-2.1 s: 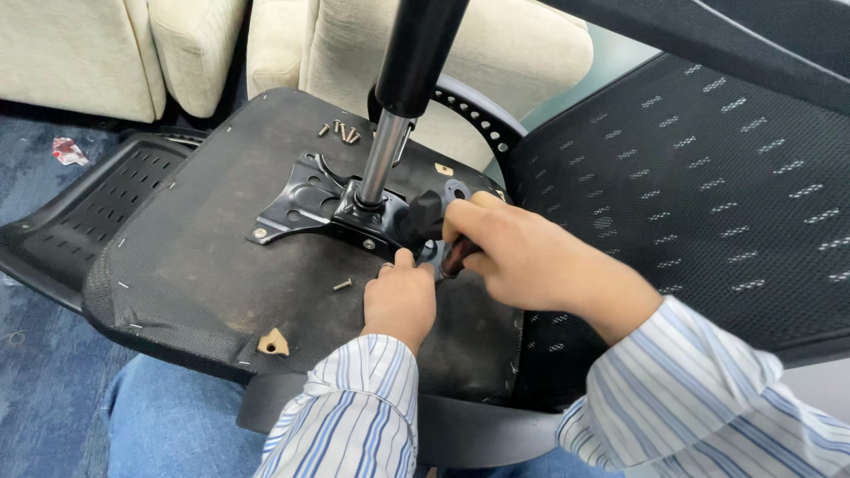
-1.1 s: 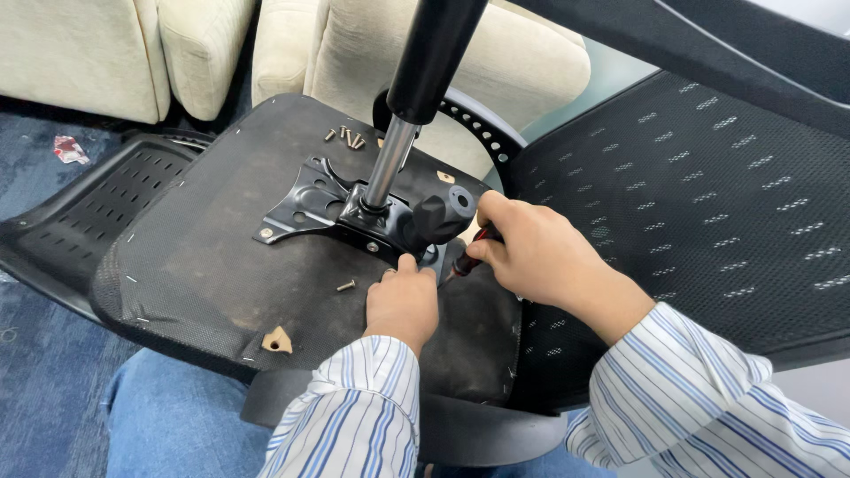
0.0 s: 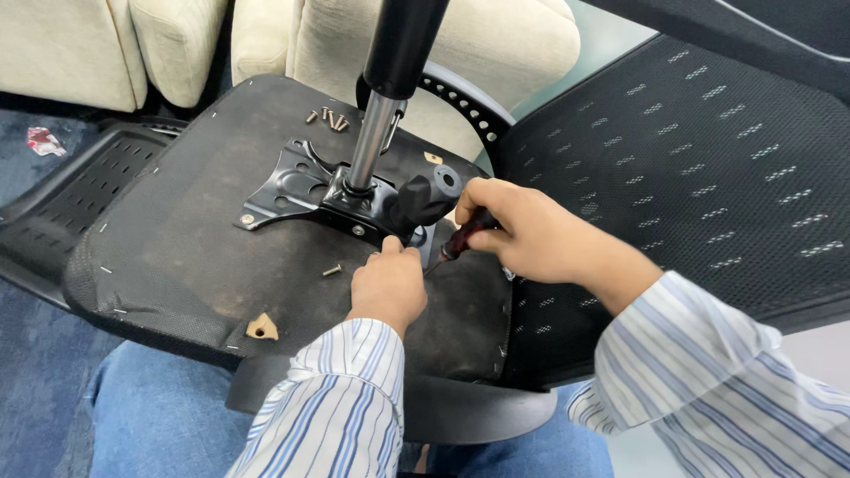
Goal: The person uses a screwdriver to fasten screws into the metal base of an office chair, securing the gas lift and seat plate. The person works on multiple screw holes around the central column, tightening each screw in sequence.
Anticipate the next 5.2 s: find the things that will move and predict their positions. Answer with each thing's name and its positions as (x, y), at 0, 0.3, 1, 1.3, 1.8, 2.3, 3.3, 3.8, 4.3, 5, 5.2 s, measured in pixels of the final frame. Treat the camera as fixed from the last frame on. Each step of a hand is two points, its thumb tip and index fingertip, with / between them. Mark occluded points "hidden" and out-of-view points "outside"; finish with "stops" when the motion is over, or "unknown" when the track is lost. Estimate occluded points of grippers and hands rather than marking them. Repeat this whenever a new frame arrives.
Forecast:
red and black screwdriver: (458, 242) (462, 239) (459, 238) (463, 236) (466, 232) (531, 261) (567, 411) (540, 440) outside (595, 417) (622, 364)
black mesh-back office chair: (353, 234) (353, 234) (353, 234) (353, 234) (353, 234) (353, 234) (353, 234) (353, 234) (364, 265) (422, 259) (403, 251)
left hand: (411, 286)/(408, 267) (409, 286)/(407, 268) (411, 287)/(408, 270) (409, 287)/(407, 271) (408, 286)/(407, 269) (349, 263)/(343, 252) (410, 293)/(398, 286) (385, 329)/(375, 322) (224, 227)/(210, 222) (210, 270)/(213, 268) (173, 240)/(177, 240)
right hand: (468, 245)/(465, 222) (469, 237)/(472, 207) (462, 227)/(471, 207) (474, 241)/(470, 204) (466, 235)/(460, 190) (556, 229)/(568, 212) (594, 314)/(606, 308) (537, 340)/(546, 336) outside (535, 340)/(538, 335) (607, 306)/(630, 282)

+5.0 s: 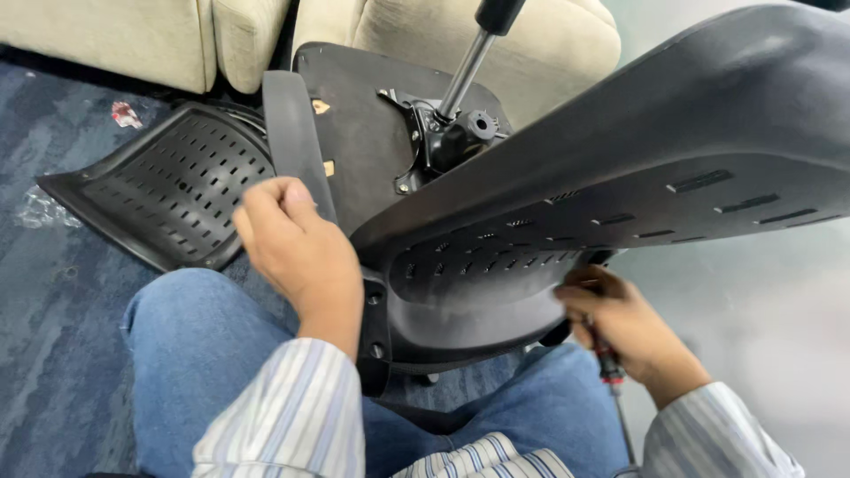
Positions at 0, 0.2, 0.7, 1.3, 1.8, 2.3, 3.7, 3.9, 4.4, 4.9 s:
red and black screwdriver: (607, 358) (631, 332) (628, 317) (640, 334) (627, 362) (575, 384) (511, 359) stops
black mesh-back office chair: (458, 219) (441, 212) (453, 205) (467, 184) (442, 200) (396, 213) (430, 210) stops
left hand: (296, 192)/(297, 192) (268, 166)/(270, 167) (255, 116)/(249, 117) (276, 152)/(270, 149) (289, 173)/(275, 168) (229, 163)/(230, 171) (393, 207)/(394, 201) (396, 209)/(399, 204) (401, 205)/(405, 205) (399, 210)/(403, 210)
right hand: (557, 290)/(559, 290) (620, 277)/(642, 260) (624, 243)/(635, 236) (613, 257)/(630, 243) (588, 287)/(596, 283) (472, 324)/(475, 289) (457, 298)/(431, 295) (456, 291)/(429, 293) (461, 298)/(432, 303) (461, 302)/(432, 307)

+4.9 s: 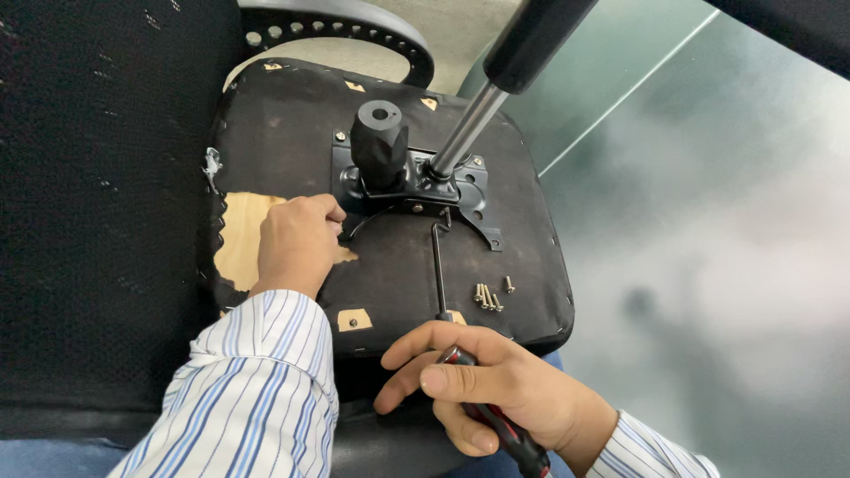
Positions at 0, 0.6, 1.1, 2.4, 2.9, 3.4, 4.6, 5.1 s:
red and black screwdriver: (505, 428) (510, 398) (570, 258) (409, 189) (389, 184) (379, 179) (380, 175) (357, 177)
left hand: (333, 221)/(339, 219) (334, 223)/(344, 218) (334, 231)/(331, 211) (337, 236)/(336, 230) (341, 241)/(342, 231) (339, 250)/(338, 229) (345, 261)/(341, 221) (337, 257)/(349, 228)
right hand: (430, 366)/(394, 365) (452, 317)/(421, 323) (539, 178)/(538, 189) (432, 158)/(455, 141) (401, 171)/(404, 138) (385, 162)/(397, 132) (396, 169)/(389, 125) (358, 164)/(363, 137)

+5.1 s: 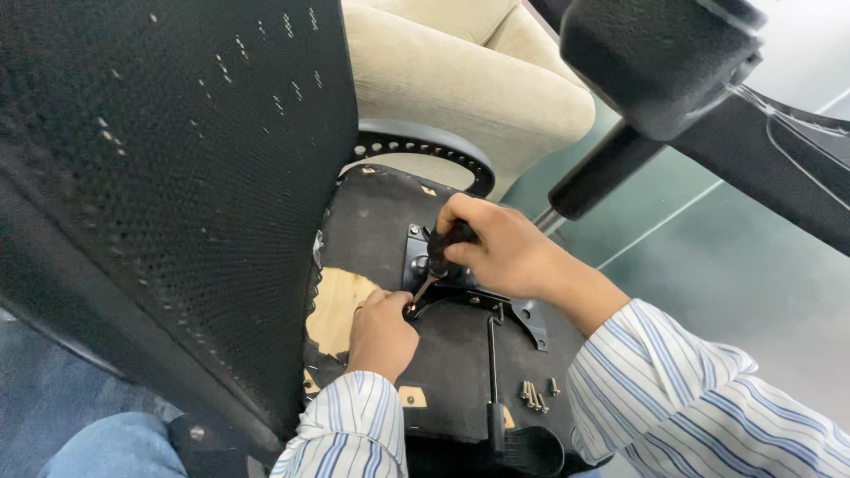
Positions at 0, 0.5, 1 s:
left hand: (398, 324)/(409, 298) (407, 329)/(409, 298) (413, 332)/(410, 298)
right hand: (443, 253)/(447, 231) (452, 242)/(463, 222) (467, 248)/(475, 227)

